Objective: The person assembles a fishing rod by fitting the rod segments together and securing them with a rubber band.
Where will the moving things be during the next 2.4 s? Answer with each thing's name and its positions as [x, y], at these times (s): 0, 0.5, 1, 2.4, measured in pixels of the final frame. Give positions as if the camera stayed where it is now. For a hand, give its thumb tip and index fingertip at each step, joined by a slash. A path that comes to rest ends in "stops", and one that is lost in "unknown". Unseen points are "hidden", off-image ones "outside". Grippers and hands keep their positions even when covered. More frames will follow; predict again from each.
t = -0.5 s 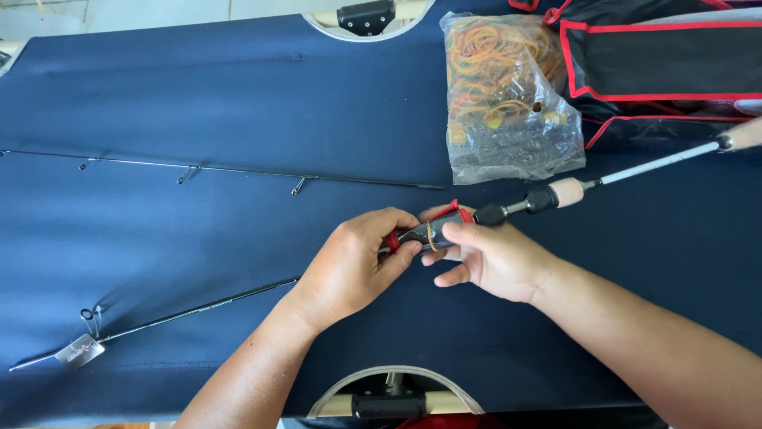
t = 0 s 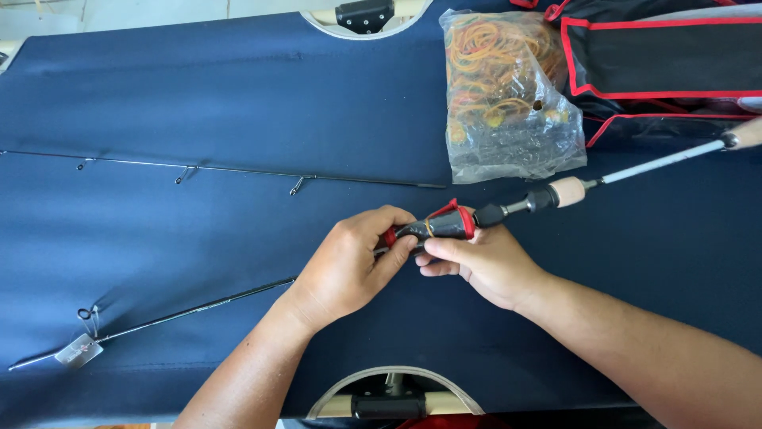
fishing rod handle section with black and red wrap: [438, 229] [438, 232] [443, 234] [442, 259]
left hand: [413, 237]/[415, 231] [417, 248]/[414, 231] [415, 243]/[413, 234] [431, 277]/[430, 241]
right hand: [427, 246]/[425, 230] [432, 244]/[429, 217] [434, 242]/[430, 225] [462, 265]/[468, 254]

